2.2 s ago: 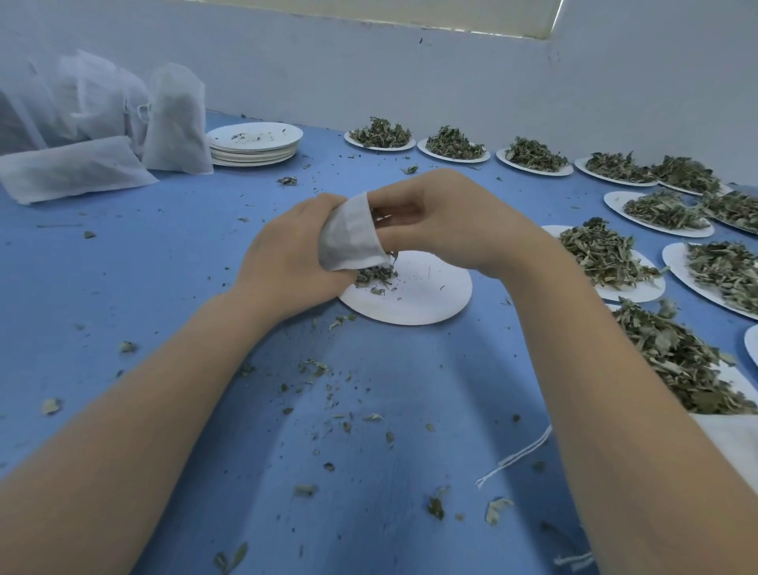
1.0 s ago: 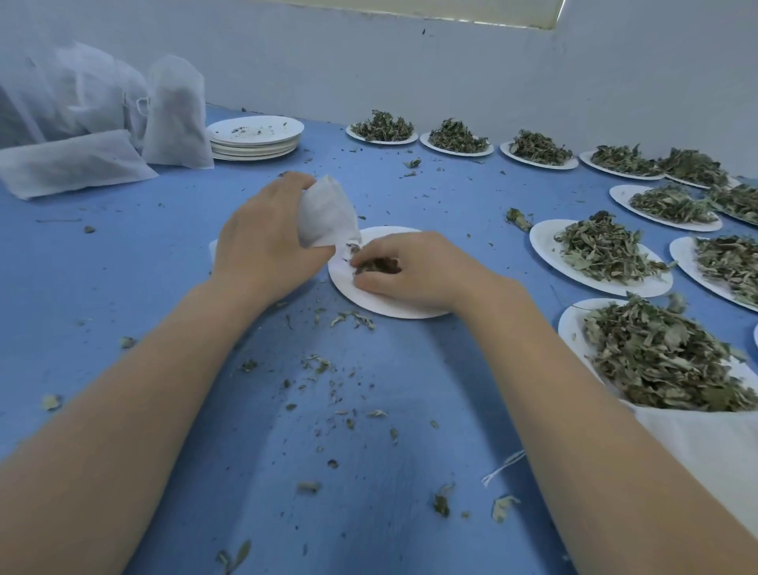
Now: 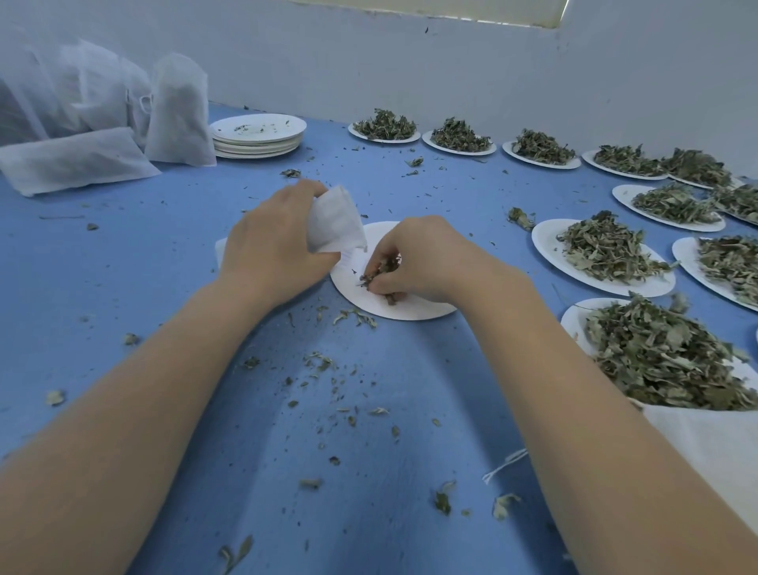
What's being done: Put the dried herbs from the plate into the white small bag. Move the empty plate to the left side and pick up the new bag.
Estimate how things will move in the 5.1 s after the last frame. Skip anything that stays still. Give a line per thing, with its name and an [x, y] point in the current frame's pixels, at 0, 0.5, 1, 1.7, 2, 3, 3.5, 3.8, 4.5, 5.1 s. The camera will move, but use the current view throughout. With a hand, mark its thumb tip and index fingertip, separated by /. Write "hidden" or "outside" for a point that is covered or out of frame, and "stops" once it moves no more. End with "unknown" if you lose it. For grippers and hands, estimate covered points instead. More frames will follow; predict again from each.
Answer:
small white mesh bag: [328, 223] [342, 240] [343, 222] [342, 223] [348, 225] [292, 175] [183, 117] [170, 126] [164, 129] [164, 129]
white paper plate: [396, 273] [396, 273] [396, 273] [396, 273] [396, 273] [391, 246] [269, 130] [244, 112] [258, 125] [258, 125]
white paper plate: [604, 261] [604, 261] [604, 261] [604, 261] [604, 261] [604, 261] [604, 261] [604, 261] [604, 261] [575, 270]
dried green herbs: [386, 270] [412, 209] [381, 207] hidden hidden hidden hidden hidden hidden hidden
dried green herbs: [608, 248] [608, 248] [608, 248] [608, 248] [608, 248] [608, 248] [608, 248] [608, 248] [608, 248] [589, 265]
left hand: [330, 246]/[322, 193] [342, 262]/[341, 205] [373, 249]/[362, 195] [376, 246]/[363, 192] [384, 251]/[369, 194] [310, 192]/[288, 186] [219, 138]/[166, 131] [176, 146]/[126, 114] [261, 154]/[224, 115] [561, 226]/[516, 216]
right hand: [374, 278]/[365, 277] [398, 217]/[383, 219] [368, 229]/[331, 218] [363, 211]/[348, 203] [366, 210]/[339, 219] [363, 280]/[421, 220] [242, 157]/[310, 122] [210, 130]/[278, 109] [253, 142]/[323, 119] [561, 208]/[620, 221]

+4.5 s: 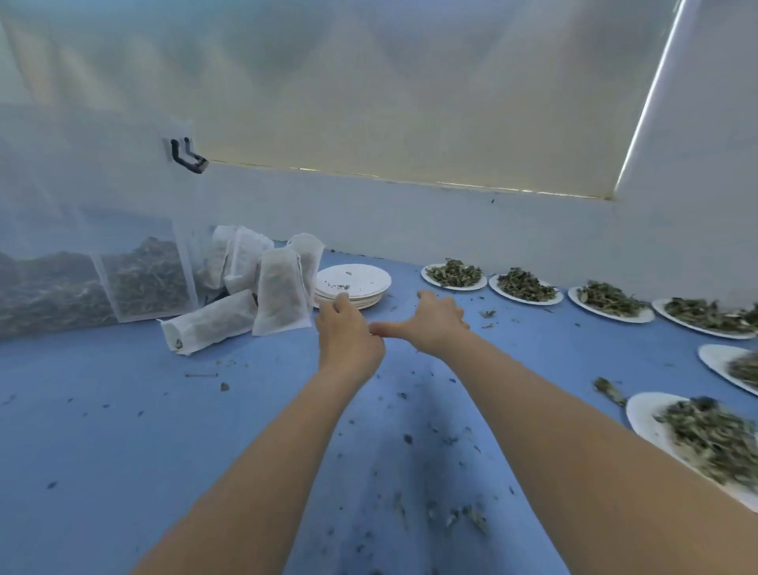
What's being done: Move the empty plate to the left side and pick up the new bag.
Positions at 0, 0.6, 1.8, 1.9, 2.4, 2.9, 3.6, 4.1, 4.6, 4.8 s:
white paper plate: [701, 445] [676, 446] [562, 410] [519, 417] [473, 450] [478, 463] stops
small white mesh bag: outside outside outside outside outside outside outside outside [630, 471] [603, 448]
dried green herbs: [713, 439] [696, 451] [580, 389] [535, 395] [481, 432] [499, 469] stops
left hand: [370, 329]/[341, 296] [669, 424]/[611, 399] [538, 423]/[521, 388] [489, 438]/[476, 402] [437, 461]/[416, 430] outside outside [698, 423]/[695, 370] [593, 318]/[609, 319] [571, 306]/[591, 304]
right hand: [367, 324]/[419, 295] [668, 409]/[738, 428] [570, 416]/[616, 402] [520, 427]/[564, 403] [480, 453]/[534, 408] outside outside [725, 499]/outside [600, 351]/[593, 335] [562, 343]/[553, 335]

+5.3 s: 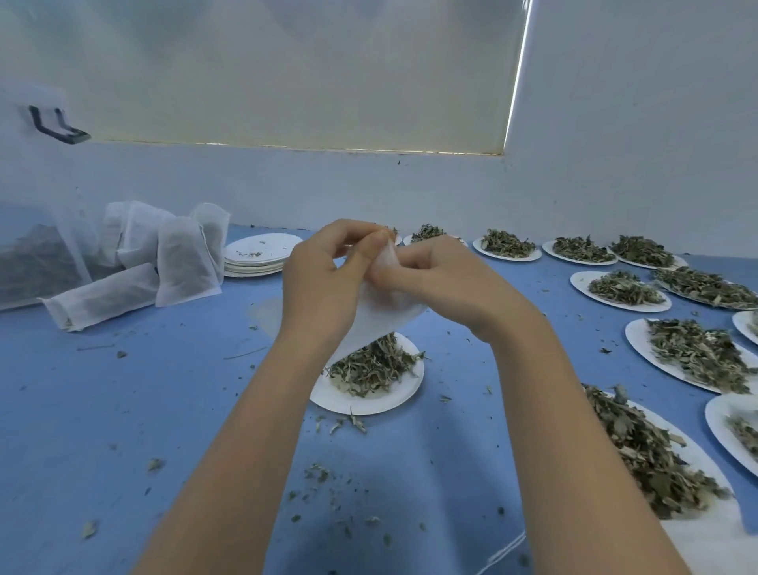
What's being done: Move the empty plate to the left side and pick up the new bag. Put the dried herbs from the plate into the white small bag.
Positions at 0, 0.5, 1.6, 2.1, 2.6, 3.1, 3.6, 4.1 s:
small white mesh bag: [361, 311] [308, 275] [285, 354] [290, 352] [282, 358] [293, 363] [284, 356] [296, 364]
dried green herbs: [372, 364] [372, 364] [353, 360] [353, 359] [333, 347] [336, 365] [326, 334] [336, 336]
left hand: [380, 232]/[390, 234] [380, 255]/[402, 243] [300, 358]/[303, 318] [313, 367]/[311, 322] [316, 359]/[307, 319] [327, 353]/[314, 319] [325, 340]/[316, 315] [325, 361]/[315, 318]
right hand: [366, 262]/[382, 291] [373, 282]/[356, 293] [334, 368]/[347, 332] [358, 344]/[349, 337] [329, 331]/[320, 321] [333, 339]/[312, 323] [328, 349]/[322, 306] [330, 323]/[329, 308]

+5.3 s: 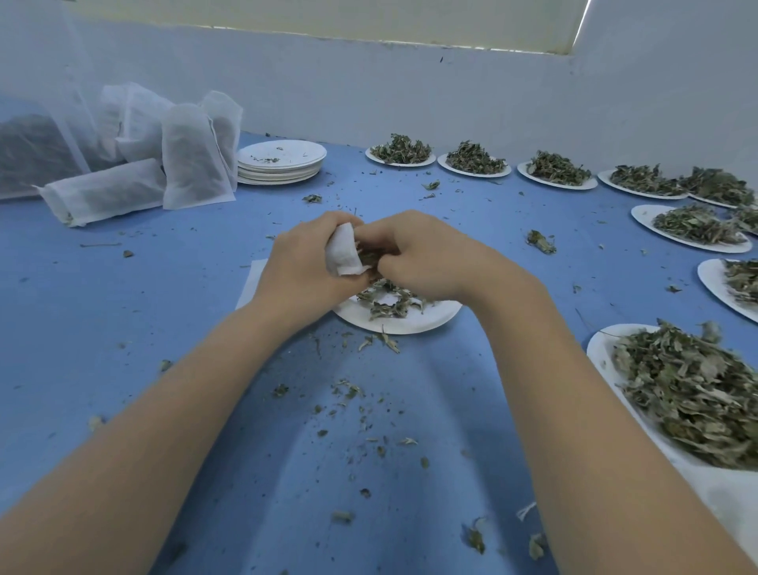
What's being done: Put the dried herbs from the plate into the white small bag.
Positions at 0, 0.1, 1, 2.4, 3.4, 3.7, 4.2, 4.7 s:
dried green herbs: [370, 258] [365, 247] [399, 296] [388, 245] [371, 256] [384, 292] [366, 227] [387, 304]
left hand: [366, 272]/[365, 227] [364, 268]/[363, 229] [365, 291]/[358, 231] [331, 269]/[322, 227] [355, 263]/[339, 227] [364, 267]/[349, 233] [363, 249]/[342, 217] [368, 267]/[352, 229]
right hand: [387, 259]/[343, 265] [377, 257]/[344, 257] [363, 271]/[346, 261] [402, 218]/[392, 211] [364, 245]/[349, 246] [362, 241]/[379, 227] [375, 229]/[364, 209] [373, 251]/[355, 262]

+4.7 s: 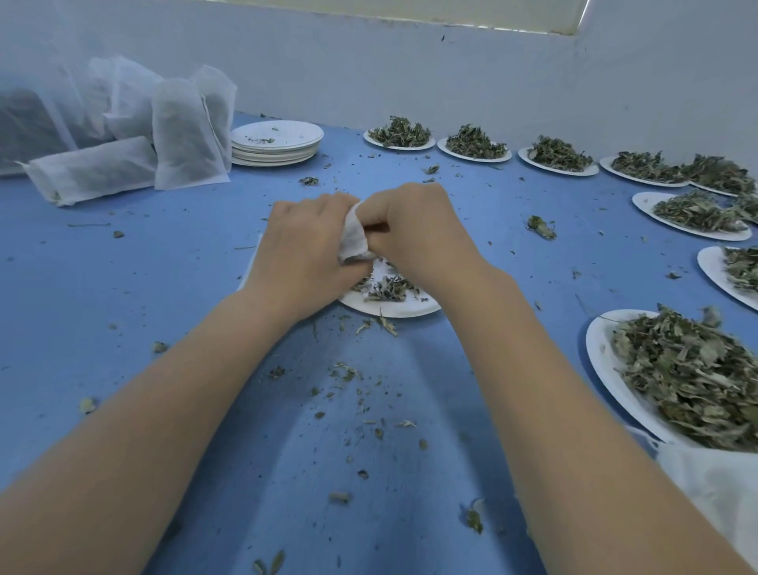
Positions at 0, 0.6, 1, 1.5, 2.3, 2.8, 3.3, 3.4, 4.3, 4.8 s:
small white mesh bag: [351, 236] [347, 236] [333, 238] [320, 230] [322, 233] [331, 238] [340, 235] [340, 238] [313, 225] [325, 229]
dried green herbs: [388, 286] [388, 286] [388, 286] [378, 257] [370, 258] [384, 241] [373, 280] [373, 280] [384, 264] [376, 197]
left hand: [367, 250]/[349, 211] [361, 253]/[342, 223] [339, 264]/[335, 211] [331, 249]/[321, 206] [333, 257]/[323, 212] [338, 264]/[330, 212] [362, 253]/[355, 206] [364, 254]/[354, 211] [319, 246]/[308, 201] [327, 250]/[319, 207]
right hand: [371, 233]/[353, 244] [347, 232]/[347, 252] [395, 221]/[387, 217] [368, 284]/[407, 250] [386, 276]/[374, 271] [384, 227]/[377, 191] [368, 232]/[341, 186] [362, 242]/[318, 186] [371, 265]/[362, 243] [373, 205]/[365, 186]

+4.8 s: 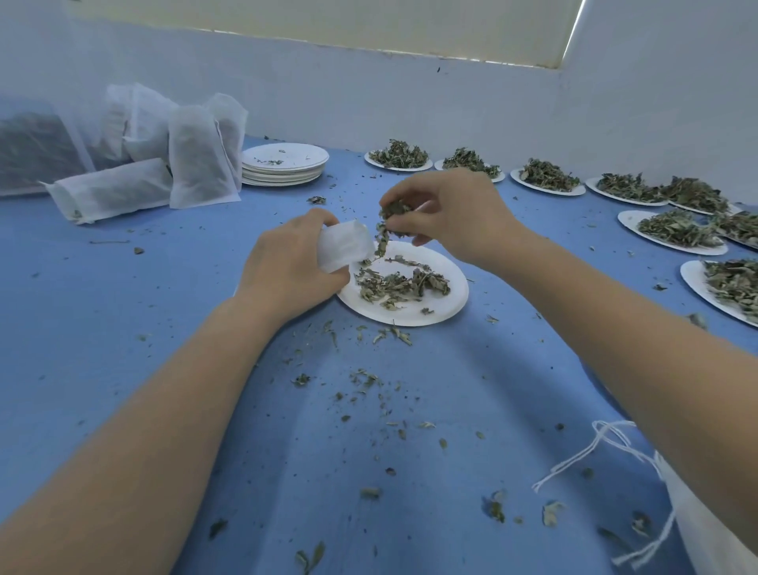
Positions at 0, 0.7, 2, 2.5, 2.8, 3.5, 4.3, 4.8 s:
small white mesh bag: [340, 245] [344, 242] [311, 231] [322, 240] [324, 243] [337, 248] [340, 247] [340, 241]
dried green herbs: [392, 216] [395, 287] [387, 288] [393, 288] [381, 284] [418, 290] [379, 229] [419, 290]
left hand: [342, 265]/[334, 225] [367, 259]/[353, 227] [307, 258]/[297, 216] [315, 268]/[310, 226] [318, 270]/[313, 228] [331, 273]/[327, 230] [336, 275]/[336, 231] [346, 267]/[338, 223]
right hand: [388, 223]/[381, 206] [365, 250]/[348, 243] [399, 251]/[356, 269] [385, 259]/[366, 258] [366, 293]/[350, 285] [378, 231]/[366, 232] [378, 226]/[362, 223] [355, 243]/[339, 234]

